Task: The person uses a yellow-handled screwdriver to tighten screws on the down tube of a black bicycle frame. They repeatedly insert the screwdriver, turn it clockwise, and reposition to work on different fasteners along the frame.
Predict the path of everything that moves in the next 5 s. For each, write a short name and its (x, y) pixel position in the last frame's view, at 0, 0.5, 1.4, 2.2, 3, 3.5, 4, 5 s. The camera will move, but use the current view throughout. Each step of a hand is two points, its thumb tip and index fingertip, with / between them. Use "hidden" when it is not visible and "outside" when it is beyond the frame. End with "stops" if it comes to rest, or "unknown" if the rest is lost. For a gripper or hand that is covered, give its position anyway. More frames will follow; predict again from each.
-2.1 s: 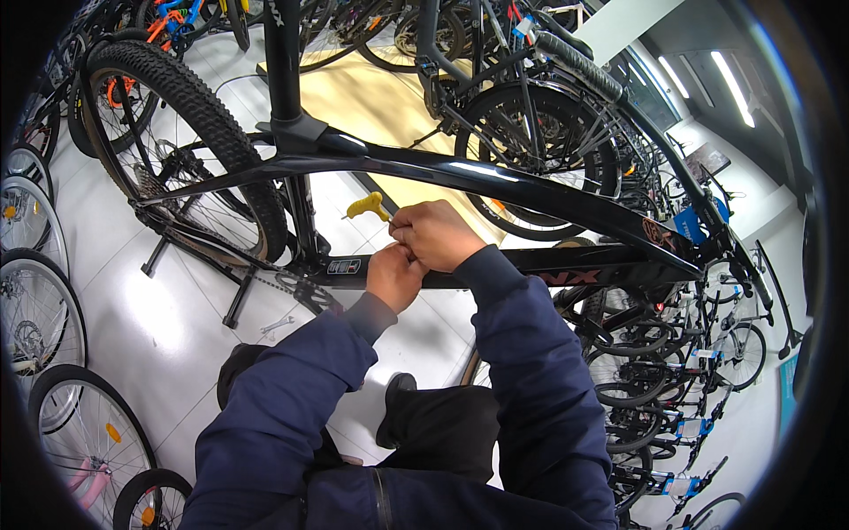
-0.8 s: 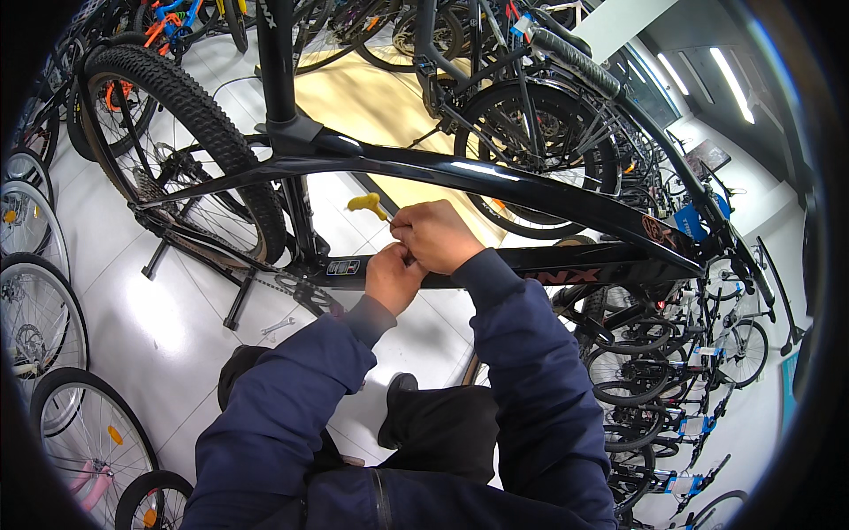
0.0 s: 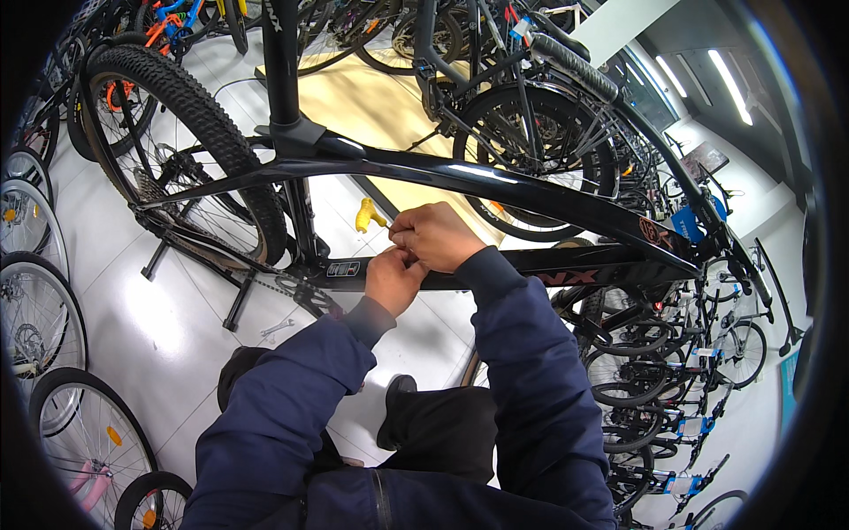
yellow T-handle hex screwdriver: (371, 216) (369, 216) (404, 214) (459, 294) (407, 340) (398, 349) (419, 317) (435, 291)
left hand: (425, 261)/(417, 261) (427, 260)/(416, 261) (422, 261)/(416, 260) (365, 237)/(363, 240) (253, 378)/(250, 372) (259, 380)/(257, 376) (280, 380)/(282, 384) (311, 264)/(315, 261)
right hand: (404, 248)/(397, 241) (396, 244)/(397, 239) (411, 236)/(414, 231) (433, 317)/(433, 310) (397, 358)/(395, 355) (394, 364)/(393, 359) (416, 338)/(418, 336) (432, 316)/(433, 309)

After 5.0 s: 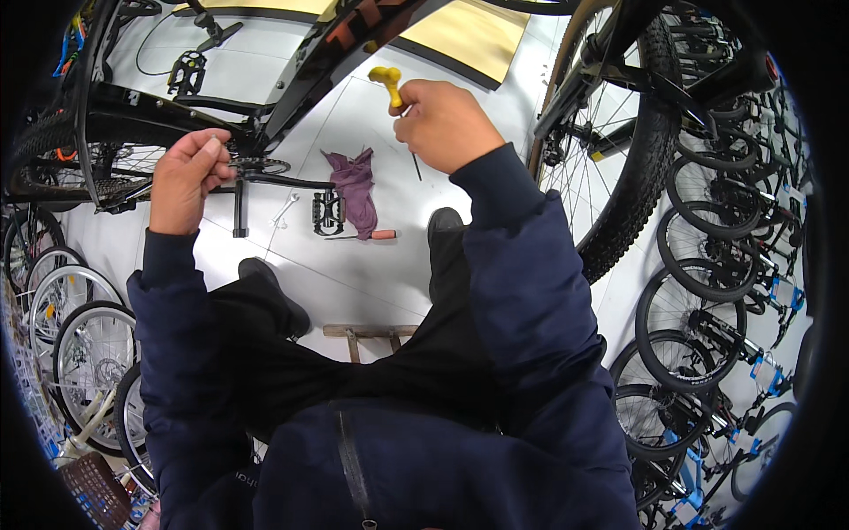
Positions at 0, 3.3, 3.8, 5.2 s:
yellow T-handle hex screwdriver: (393, 90) hidden hidden (359, 59)
right hand: (401, 125)/(404, 116) (360, 84)/(365, 83) (352, 95)/(357, 92) (320, 100)/(326, 109)

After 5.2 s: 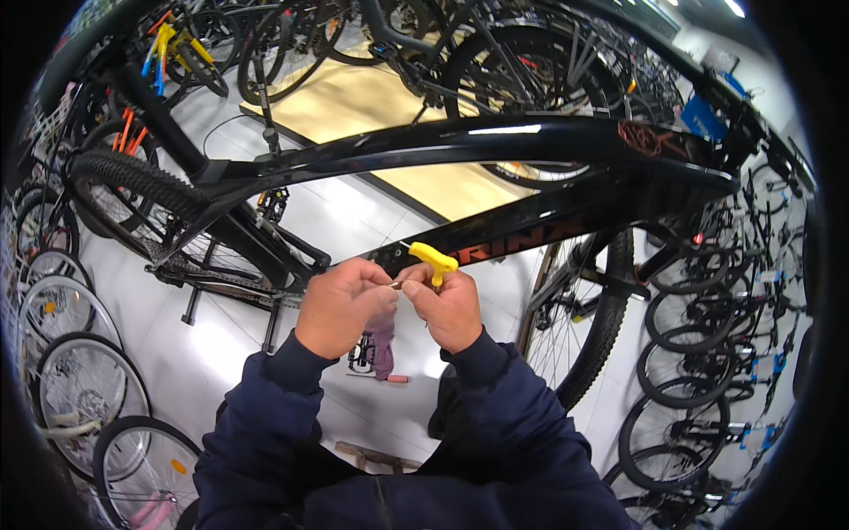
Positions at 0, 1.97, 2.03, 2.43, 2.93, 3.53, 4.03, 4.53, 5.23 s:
yellow T-handle hex screwdriver: (435, 262) (424, 288) (425, 289) (422, 292) (469, 285) (508, 288) (498, 288) (487, 289) (473, 290)
small silver bolt: (395, 284) (392, 281) (394, 280) hidden hidden hidden (396, 252) stops
left hand: (388, 293)/(385, 283) (391, 291)/(388, 276) (391, 290)/(388, 276) (395, 288)/(391, 275) (385, 250)/(386, 248) (393, 249)/(392, 250) (392, 247)/(393, 251) (387, 250)/(387, 255) (390, 250)/(387, 257)
right hand: (407, 285)/(407, 291) (409, 304)/(405, 281) (410, 304)/(405, 281) (411, 307)/(405, 286) (444, 296)/(437, 274) (477, 292)/(475, 270) (468, 293)/(464, 274) (462, 294)/(455, 276) (455, 296)/(446, 278)

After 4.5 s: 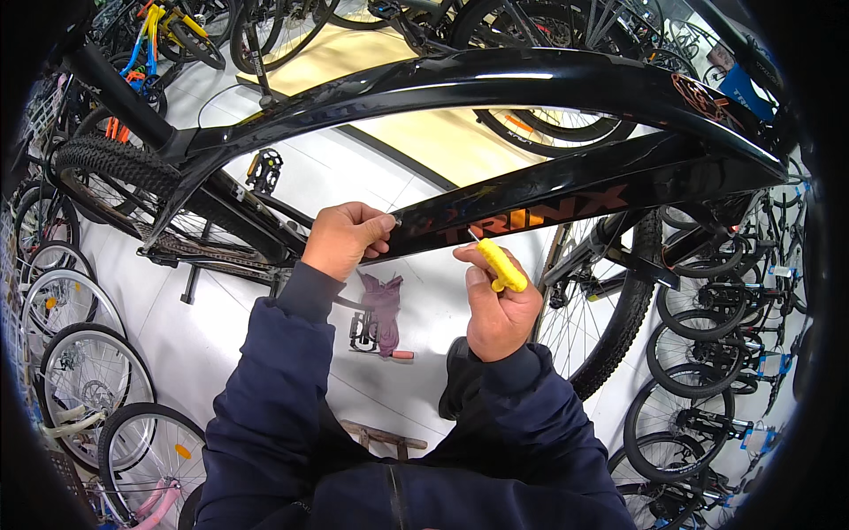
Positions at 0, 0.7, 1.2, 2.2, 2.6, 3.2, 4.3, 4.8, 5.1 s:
yellow T-handle hex screwdriver: (501, 268) (485, 267) (479, 267) (475, 265) (473, 265) stops
right hand: (474, 273)/(465, 252) (465, 274)/(455, 253) (461, 274)/(451, 254) (456, 274)/(447, 256) stops

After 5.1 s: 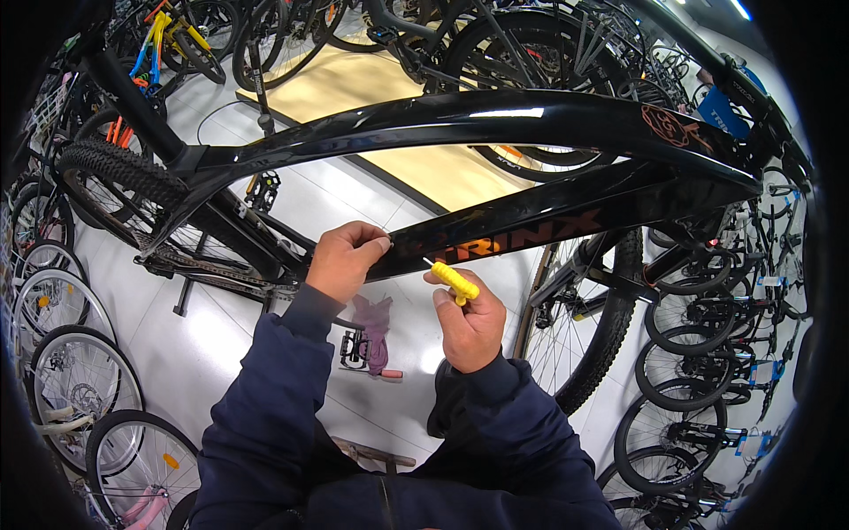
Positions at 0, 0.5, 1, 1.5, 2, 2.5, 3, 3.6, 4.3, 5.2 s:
yellow T-handle hex screwdriver: (455, 282) (455, 283) (456, 283) (456, 283) (453, 281) (453, 281) (454, 282) (452, 283) (430, 288) (309, 207)
left hand: (384, 241)/(384, 244) (386, 240)/(382, 246) (382, 246)/(384, 242) (380, 246)/(382, 241) (384, 243)/(381, 243) (385, 243)/(384, 241) (386, 243)/(387, 238) (383, 247)/(385, 243) (378, 286)/(390, 255) (301, 205)/(311, 207)
right hand: (439, 294)/(433, 274) (440, 294)/(433, 274) (439, 295)/(433, 275) (440, 296)/(433, 275) (438, 294)/(432, 274) (438, 294)/(431, 275) (438, 296)/(432, 278) (438, 295)/(432, 276) (418, 304)/(411, 293) (391, 317)/(388, 307)

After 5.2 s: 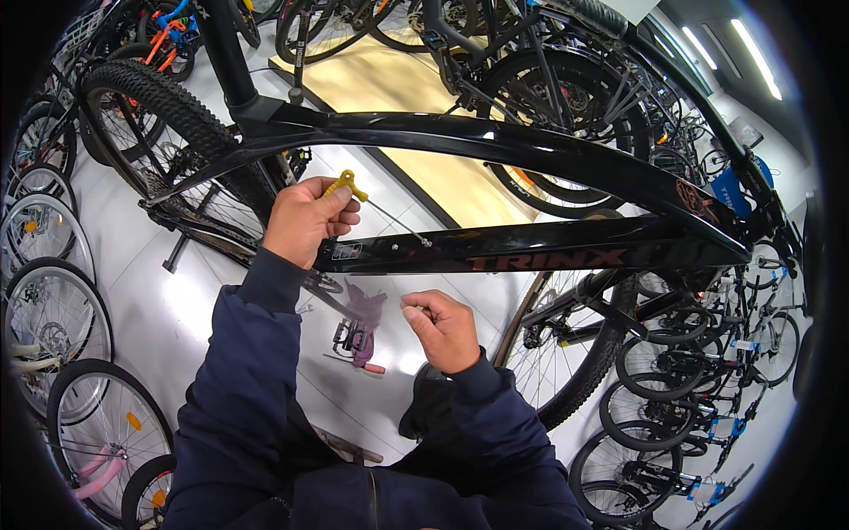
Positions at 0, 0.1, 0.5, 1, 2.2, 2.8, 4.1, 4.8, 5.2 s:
yellow T-handle hex screwdriver: (350, 189) (351, 190) (348, 188) (348, 184) (365, 187) (373, 180) (364, 192) (358, 204) (367, 192)
left hand: (344, 186)/(351, 190) (346, 187)/(351, 190) (342, 185)/(347, 189) (346, 198)/(340, 167) (336, 194)/(352, 154) (357, 190)/(363, 159) (351, 179)/(351, 170) (345, 179)/(347, 189) (354, 196)/(359, 185)
right hand: (406, 312)/(405, 301) (406, 313)/(406, 302) (411, 314)/(410, 303) (409, 314)/(408, 303) (401, 223)/(409, 220) (407, 228)/(405, 225) (395, 230)/(415, 224) (395, 231)/(412, 229) (396, 230)/(408, 227)

